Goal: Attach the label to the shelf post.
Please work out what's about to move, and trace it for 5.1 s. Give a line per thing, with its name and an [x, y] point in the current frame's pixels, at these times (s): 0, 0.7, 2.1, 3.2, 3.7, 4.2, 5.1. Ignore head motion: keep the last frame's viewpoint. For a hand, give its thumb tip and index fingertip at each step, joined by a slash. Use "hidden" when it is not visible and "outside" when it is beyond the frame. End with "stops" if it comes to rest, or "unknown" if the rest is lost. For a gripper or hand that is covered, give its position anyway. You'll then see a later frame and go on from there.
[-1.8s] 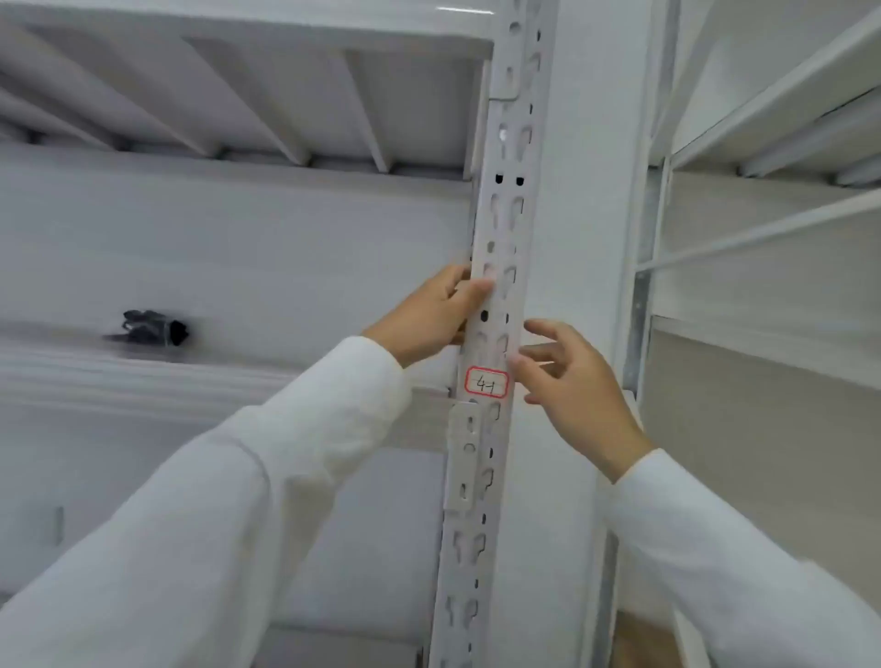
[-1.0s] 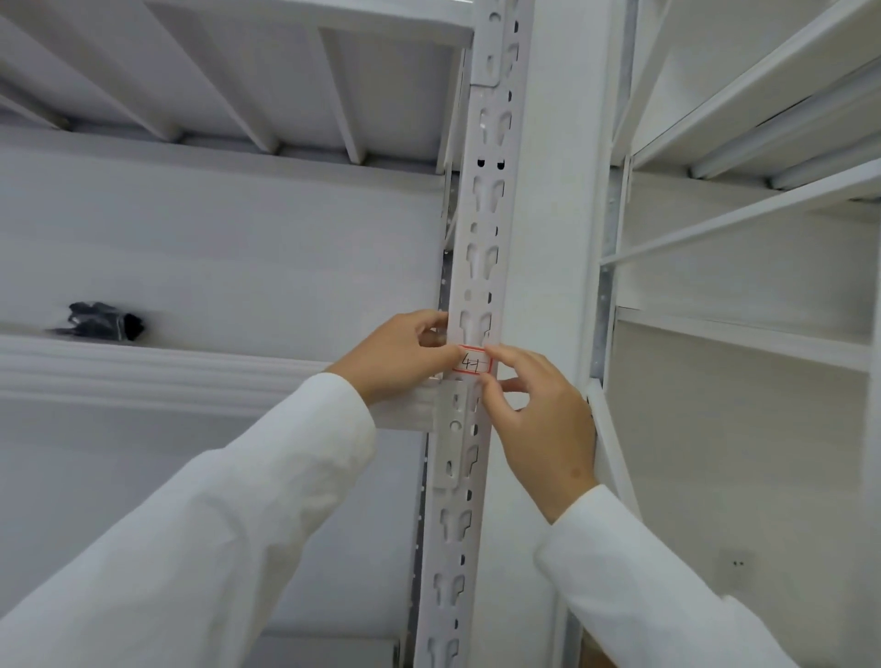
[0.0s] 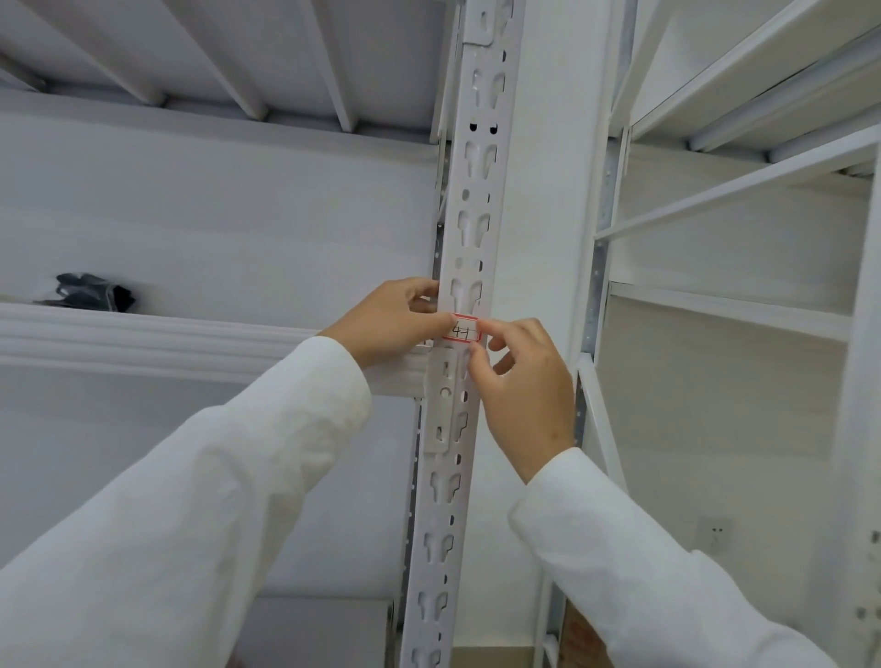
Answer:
right hand: [476, 333]/[468, 322] [481, 324]/[477, 321] [479, 318]/[470, 323] [494, 305]/[493, 314] [486, 304]/[487, 312] [484, 311]/[488, 316] [481, 313]/[483, 325]

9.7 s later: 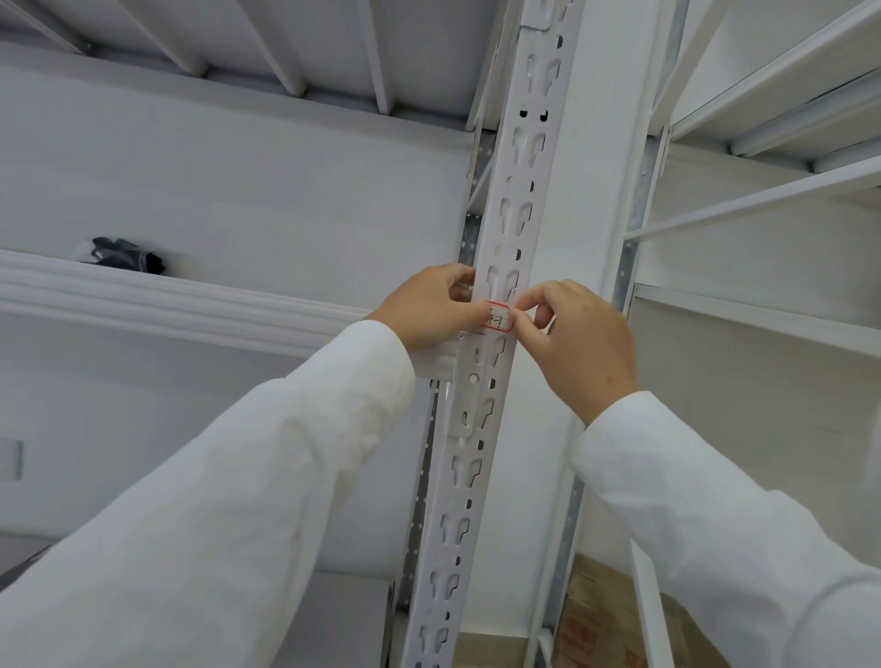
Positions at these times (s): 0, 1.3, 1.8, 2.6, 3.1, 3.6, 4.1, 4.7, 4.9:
right hand: [516, 304]/[516, 311] [517, 303]/[518, 314] [511, 309]/[513, 318] [513, 310]/[513, 317] [514, 305]/[512, 318] [516, 311]/[515, 324] [506, 317]/[511, 327] stops

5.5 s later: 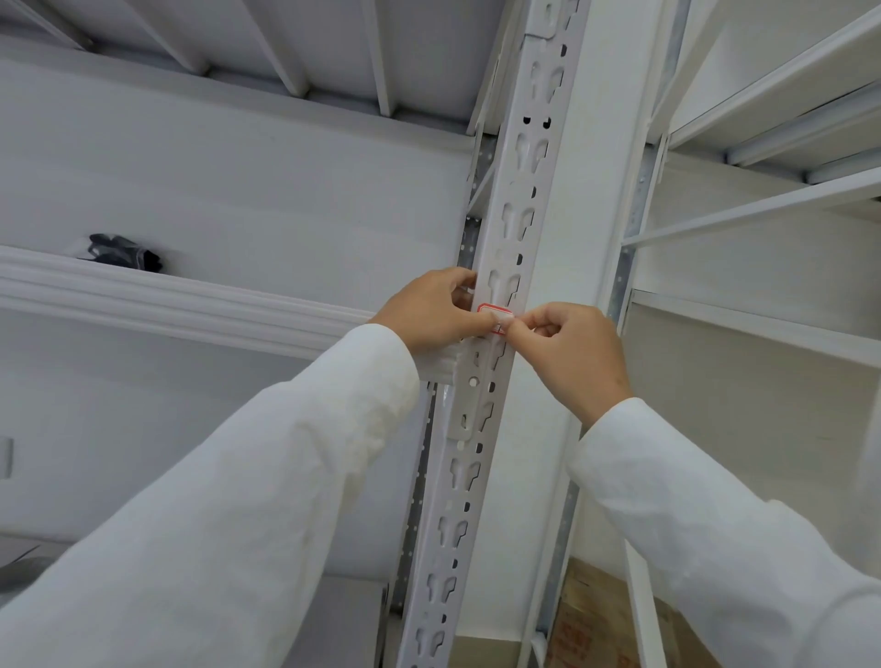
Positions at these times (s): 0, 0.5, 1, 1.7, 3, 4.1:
left hand: [507, 325]/[492, 295] [499, 326]/[492, 297] [503, 321]/[494, 294] [504, 326]/[495, 298] [495, 325]/[499, 297] [496, 330]/[488, 318]
right hand: [501, 313]/[511, 336] [498, 323]/[502, 338] [503, 304]/[504, 318] [526, 301]/[519, 312] [488, 306]/[498, 306] [488, 307]/[482, 309]

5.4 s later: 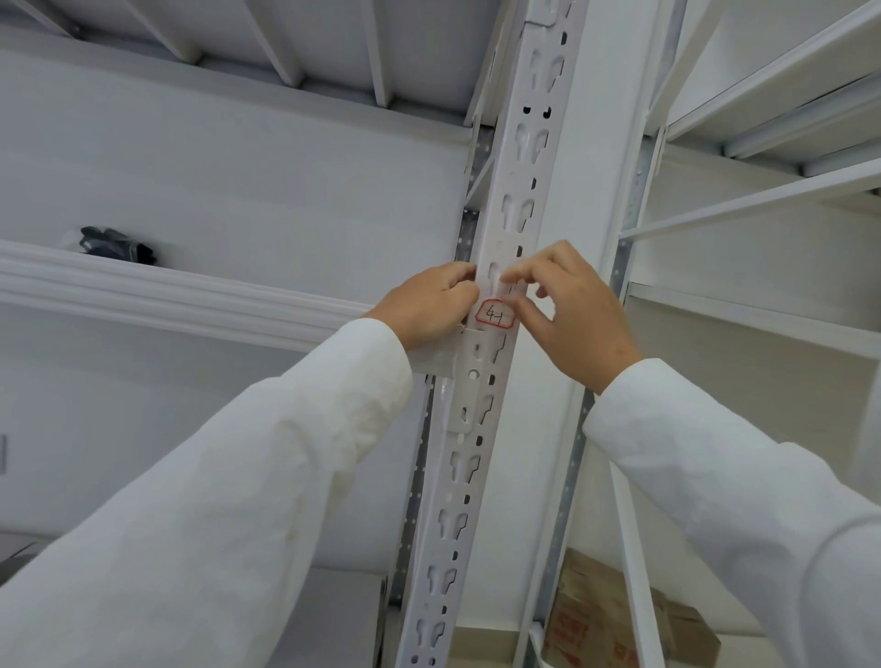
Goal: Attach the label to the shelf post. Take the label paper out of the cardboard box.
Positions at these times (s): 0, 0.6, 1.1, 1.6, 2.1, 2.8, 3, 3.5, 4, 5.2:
red-bordered label marked 4-1: [496, 314] [490, 311] [487, 318] [494, 315] [488, 327] [397, 436] [286, 482] [189, 594] [169, 614] hidden
left hand: [475, 289]/[493, 284] [473, 290]/[494, 285] [472, 292]/[494, 289] [475, 290]/[494, 283] [477, 292]/[491, 282] [399, 364]/[430, 343] [235, 475]/[249, 472] [76, 602]/[69, 628] [84, 614]/[88, 627] [185, 574]/[194, 581]
right hand: [508, 293]/[503, 288] [496, 314]/[499, 316] [490, 306]/[498, 312] [503, 312]/[504, 300] [504, 332]/[503, 334] [404, 431]/[403, 434] [300, 479]/[294, 480] [197, 593]/[191, 593] [188, 600]/[170, 613] outside

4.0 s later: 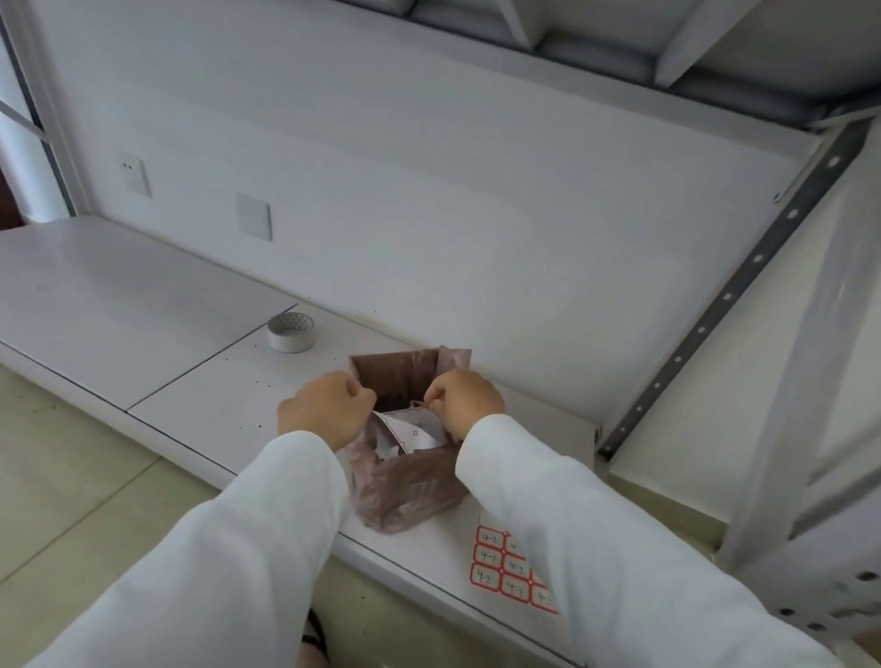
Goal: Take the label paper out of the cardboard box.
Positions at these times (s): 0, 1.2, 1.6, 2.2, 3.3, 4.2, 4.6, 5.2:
sheet of red-bordered labels: [515, 565] [516, 554] [566, 410] [703, 437] [705, 419] [571, 457] [528, 567] [515, 597]
red-bordered label marked 4-2: hidden hidden hidden hidden hidden [529, 372] [531, 437] [508, 382]
left hand: [358, 388]/[360, 399] [448, 381]/[452, 389] [574, 407]/[579, 367] [655, 399]/[668, 383] [673, 419]/[661, 397] [552, 368]/[545, 384] [558, 427]/[527, 423] [540, 381]/[525, 393]
right hand: [437, 400]/[421, 406] [520, 556]/[533, 521] [569, 391]/[561, 387] [645, 421]/[645, 391] [644, 424]/[630, 431] [604, 484]/[589, 502] [556, 543]/[564, 557] [546, 394]/[547, 414]

